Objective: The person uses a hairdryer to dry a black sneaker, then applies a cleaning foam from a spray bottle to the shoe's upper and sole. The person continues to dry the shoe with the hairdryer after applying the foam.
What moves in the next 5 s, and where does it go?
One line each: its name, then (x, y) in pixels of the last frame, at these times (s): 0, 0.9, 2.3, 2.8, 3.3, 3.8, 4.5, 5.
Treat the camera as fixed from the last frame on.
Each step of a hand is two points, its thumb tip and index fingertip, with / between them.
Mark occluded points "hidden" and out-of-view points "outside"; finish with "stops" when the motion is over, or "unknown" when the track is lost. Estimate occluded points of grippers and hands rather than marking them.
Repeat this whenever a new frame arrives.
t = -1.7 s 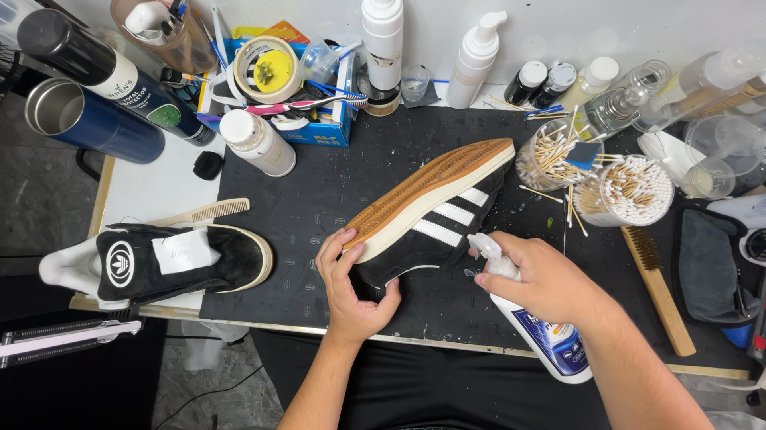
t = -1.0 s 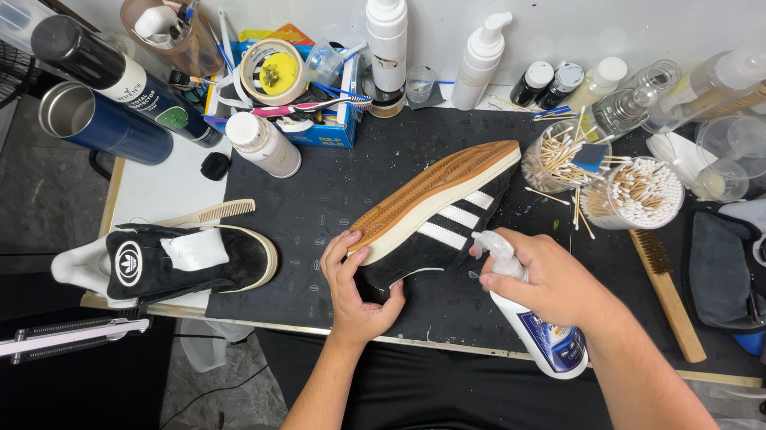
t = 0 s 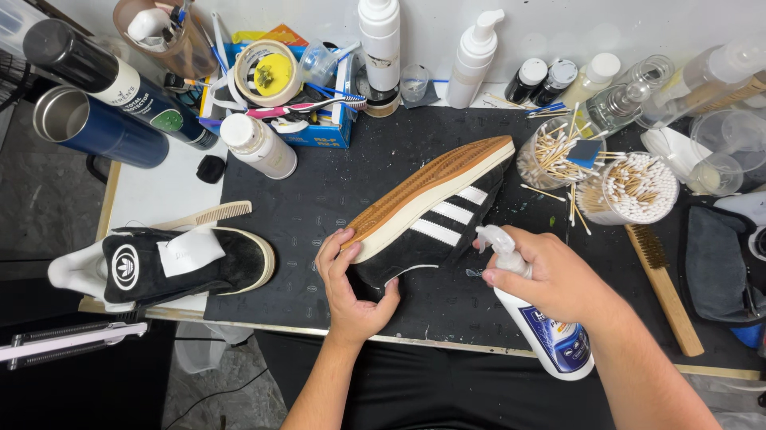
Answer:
black sneaker with white stripes and gum sole: (429, 211) (418, 204) (418, 205) (417, 205) (418, 205) (419, 206) (423, 198) (431, 195)
white spray bottle with blue label: (541, 313) (492, 297) (552, 277) (545, 258) (539, 262) (535, 265) (534, 306) (481, 325)
left hand: (392, 277)/(357, 244) (383, 268)/(342, 230) (380, 271)/(339, 230) (380, 270)/(338, 231) (379, 271)/(337, 231) (388, 279)/(338, 226) (400, 275)/(338, 221) (408, 270)/(354, 224)
right hand: (488, 277)/(482, 251) (468, 310)/(455, 267) (498, 233)/(499, 207) (516, 208)/(514, 187) (515, 214)/(503, 194) (516, 217)/(508, 198) (513, 322)/(512, 255) (424, 334)/(419, 277)

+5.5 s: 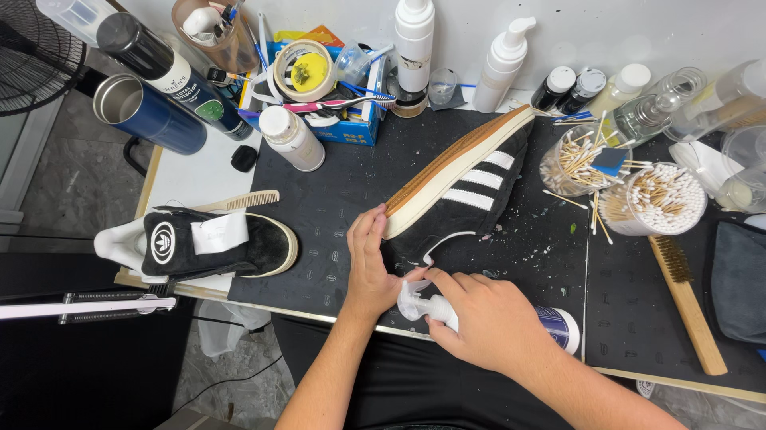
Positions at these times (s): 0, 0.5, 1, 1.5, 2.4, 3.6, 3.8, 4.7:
white spray bottle with blue label: (493, 319) (485, 310) (491, 312) (491, 295) (499, 297) (537, 284) (538, 285) (558, 302)
left hand: (434, 267)/(383, 213) (429, 264)/(381, 215) (434, 267)/(379, 213) (428, 265)/(382, 212) (430, 263)/(382, 211) (421, 257)/(376, 200) (410, 259)/(361, 196) (398, 258)/(357, 194)
right hand: (432, 324)/(426, 270) (425, 315)/(423, 262) (436, 315)/(434, 265) (463, 304)/(454, 249) (467, 300)/(467, 248) (507, 299)/(500, 241) (511, 303)/(498, 240) (511, 286)/(505, 244)

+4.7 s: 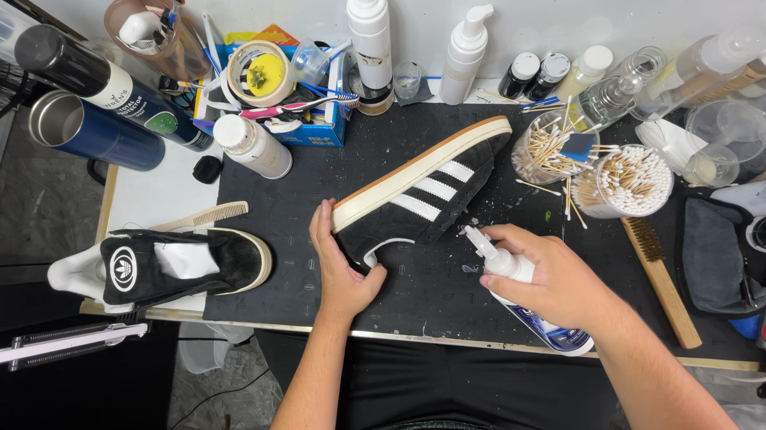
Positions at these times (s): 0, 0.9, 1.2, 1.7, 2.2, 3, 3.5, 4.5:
white spray bottle with blue label: (533, 296) (543, 283) (539, 271) (543, 251) (546, 252) (538, 280) (547, 287) (510, 295)
left hand: (373, 263)/(323, 201) (372, 264)/(323, 204) (373, 265)/(324, 205) (373, 263)/(327, 202) (372, 265)/(325, 206) (381, 267)/(343, 217) stops
right hand: (486, 285)/(477, 241) (510, 242)/(502, 212) (512, 232)/(504, 199) (512, 224)/(498, 190) (511, 222)/(496, 189) (493, 250)/(480, 219) (496, 251)/(484, 224) (456, 278)/(441, 246)

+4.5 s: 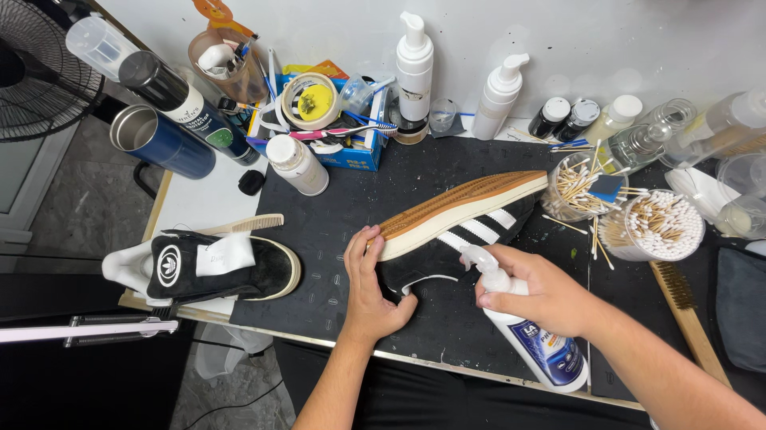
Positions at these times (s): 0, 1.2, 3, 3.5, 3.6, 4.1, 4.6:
black sneaker with white stripes and gum sole: (455, 232) (452, 230) (465, 266) (461, 228) (454, 229) (432, 230) (436, 233)
white spray bottle with blue label: (533, 327) (567, 323) (738, 253) stops
pink and white hairdryer: outside outside outside outside outside outside (633, 283)
left hand: (406, 289)/(380, 237) (407, 287)/(374, 230) (416, 235)/(464, 175) (407, 263)/(385, 194) (407, 265)/(368, 198) (356, 244)/(332, 210) (362, 247)/(344, 219)
right hand: (482, 303)/(468, 271) (549, 297)/(541, 256) outside unknown

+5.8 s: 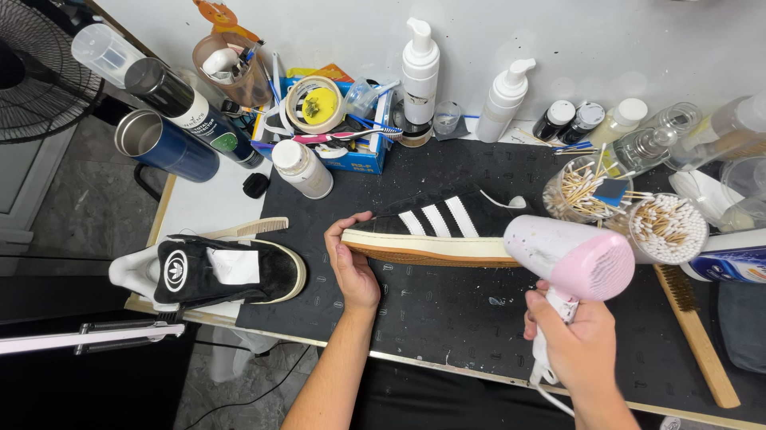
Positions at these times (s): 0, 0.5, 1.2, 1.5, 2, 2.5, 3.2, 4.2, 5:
black sneaker with white stripes and gum sole: (438, 232) (436, 231) (431, 231) (433, 211) (442, 229) (441, 230) (448, 228) stops
pink and white hairdryer: (569, 260) (550, 253) (513, 252) (461, 248) (553, 253) (594, 264) (604, 271) (584, 277) (604, 278)
left hand: (336, 243)/(353, 222) (334, 246)/(351, 221) (334, 246)/(352, 221) (337, 244)/(352, 222) (361, 245)/(364, 224) (361, 276)/(368, 286) (402, 243)/(398, 244) (444, 268)/(454, 249) (459, 288)/(456, 242)
right hand: (534, 299)/(534, 290) (516, 293)/(518, 282) (483, 292)/(485, 282) (444, 297)/(445, 286) (520, 295)/(522, 283) (551, 302)/(558, 291) (559, 304)/(564, 294) (547, 314)/(551, 303) (563, 315)/(567, 300)

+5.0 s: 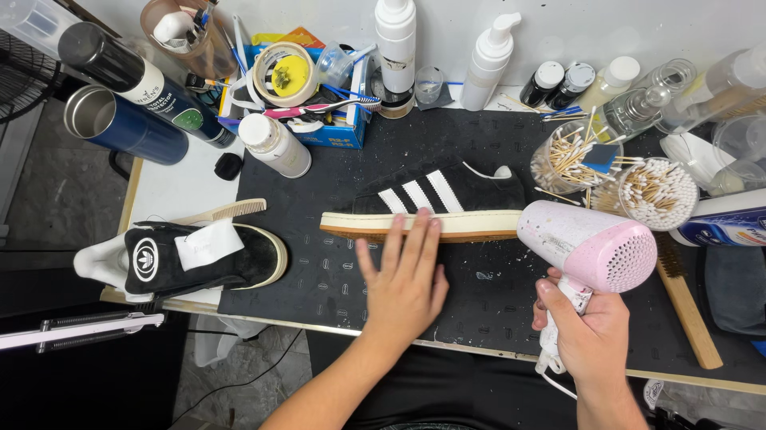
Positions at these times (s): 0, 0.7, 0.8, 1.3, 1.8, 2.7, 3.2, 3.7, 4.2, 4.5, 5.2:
black sneaker with white stripes and gum sole: (425, 204) (425, 204) (425, 204) (425, 204) (425, 204) (418, 207) (418, 209) (415, 210) (419, 207) (424, 204) (453, 208)
pink and white hairdryer: (585, 248) (592, 251) (590, 253) (586, 245) (582, 231) (549, 199) (533, 181) (529, 184) (544, 192) (605, 225) (618, 224)
left hand: (439, 267)/(433, 220) (496, 294)/(509, 245) (488, 290)/(500, 241) (485, 288)/(479, 233) (445, 267)/(428, 230) (331, 235)/(338, 209) (329, 232)/(341, 208) (329, 231)/(341, 207) (330, 229)/(342, 207) (327, 230)/(335, 206) (441, 251)/(429, 148)
right hand: (544, 288)/(548, 273) (562, 289)/(558, 276) (559, 290)/(555, 276) (553, 284)/(553, 267) (553, 266)/(549, 250) (539, 234)/(518, 227) (531, 220)/(509, 215) (531, 221)/(510, 223) (548, 231)/(524, 232) (614, 259)/(567, 259) (619, 276)/(578, 247)

